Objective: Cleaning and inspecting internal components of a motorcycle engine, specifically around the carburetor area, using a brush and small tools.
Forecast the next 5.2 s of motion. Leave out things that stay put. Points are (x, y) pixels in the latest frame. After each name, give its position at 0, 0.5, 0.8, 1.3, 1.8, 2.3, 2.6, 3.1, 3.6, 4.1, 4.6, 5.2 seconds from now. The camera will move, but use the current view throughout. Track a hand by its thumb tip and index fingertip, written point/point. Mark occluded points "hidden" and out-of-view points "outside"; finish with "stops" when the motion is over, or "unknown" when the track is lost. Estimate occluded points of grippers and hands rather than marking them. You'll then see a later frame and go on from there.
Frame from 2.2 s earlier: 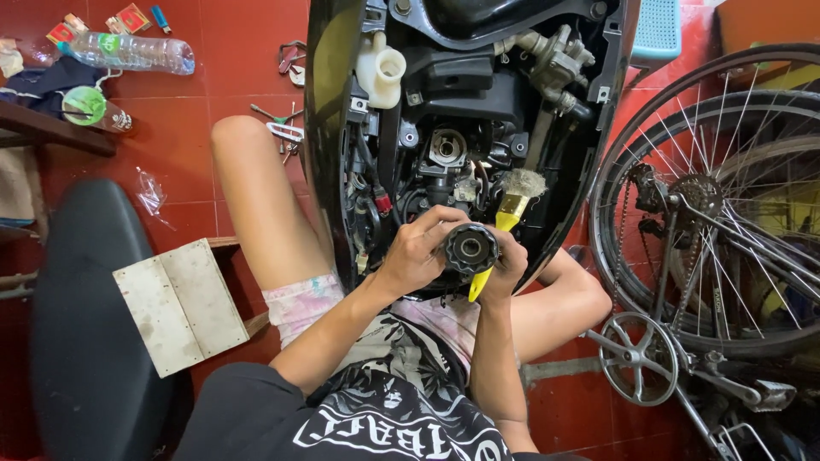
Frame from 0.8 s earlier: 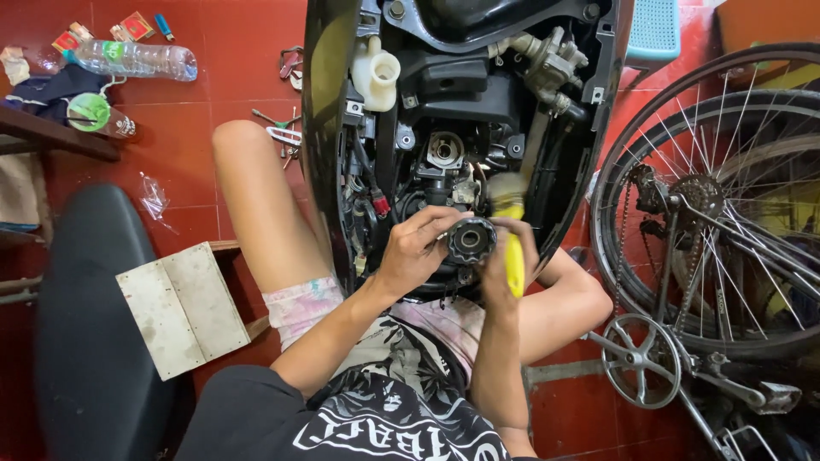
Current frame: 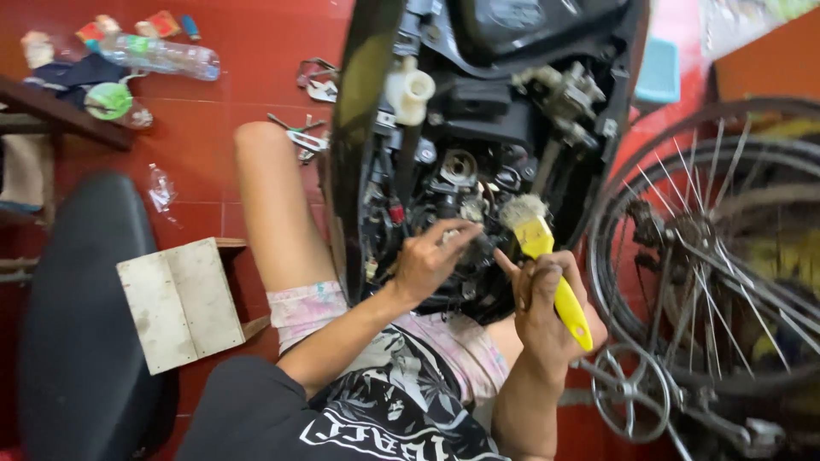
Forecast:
yellow-handled paintbrush: (545, 262) (532, 257) (529, 257) (519, 259) (524, 254) (538, 246) (537, 248) (575, 255) (565, 241) (548, 242) (552, 234) (553, 236)
carburetor slide with black rubber diaphragm: (479, 254) (487, 257) (489, 256) (487, 258) (480, 252) (487, 247) (488, 247) (486, 241) (441, 230) (440, 233) stops
thin metal jet needle: hidden hidden hidden hidden hidden hidden hidden (503, 251) (495, 250) (481, 247) stops
left hand: (468, 237)/(481, 229) (468, 243)/(489, 238) (470, 246)/(486, 234) (473, 247)/(487, 237) (471, 242)/(487, 233) (473, 241)/(486, 232) (472, 241)/(486, 231) (470, 242)/(477, 223) (464, 242)/(464, 238) (472, 248)/(477, 235) (487, 242)/(480, 237) (487, 240)/(470, 241)
right hand: (561, 264)/(531, 274) (550, 258)/(519, 268) (541, 260)/(520, 270) (496, 266)/(496, 262) (484, 254)/(490, 252) (489, 260)/(510, 255) (487, 266)/(509, 259) (510, 263)/(547, 271) (511, 254)/(551, 260) (497, 252)/(532, 259) (494, 254)/(532, 259) (496, 259)/(527, 259)

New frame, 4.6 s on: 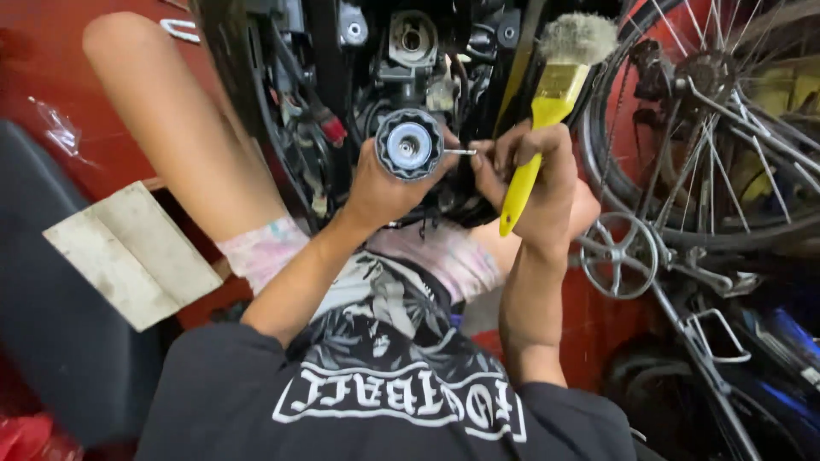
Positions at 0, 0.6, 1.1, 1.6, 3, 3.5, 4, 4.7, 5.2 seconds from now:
yellow-handled paintbrush: (547, 122) (548, 124) (537, 141) (533, 152) (528, 156) (597, 218) (505, 229) (472, 211) (501, 233)
carburetor slide with black rubber diaphragm: (409, 145) (400, 150) (409, 153) (410, 172) (427, 208) (426, 212) (424, 206) (430, 194) (435, 205)
thin metal jet needle: (460, 151) (457, 150) (464, 154) (456, 166) (465, 174) (471, 222) hidden hidden hidden
left hand: (462, 146)/(452, 141) (460, 144)/(439, 149) (456, 150)/(457, 153) (461, 169)/(448, 168) (450, 187)/(443, 183) (462, 194)/(446, 190) (465, 206)/(444, 187) (450, 197)/(444, 175) (466, 202)/(449, 187)
right hand: (473, 158)/(522, 160) (475, 165)/(515, 162) (467, 166)/(491, 165) (467, 173)/(504, 185) (475, 172)/(517, 184) (501, 226)/(557, 259) (460, 230)/(443, 242) (442, 225)/(440, 202) (461, 244)/(458, 251)

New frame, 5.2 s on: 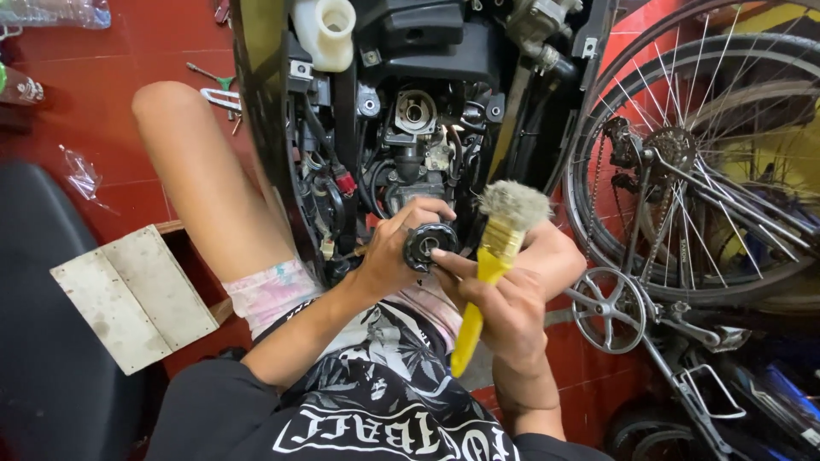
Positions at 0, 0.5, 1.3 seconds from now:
right hand: (454, 280)/(451, 286) (443, 273)/(461, 279) (437, 270)/(453, 263)

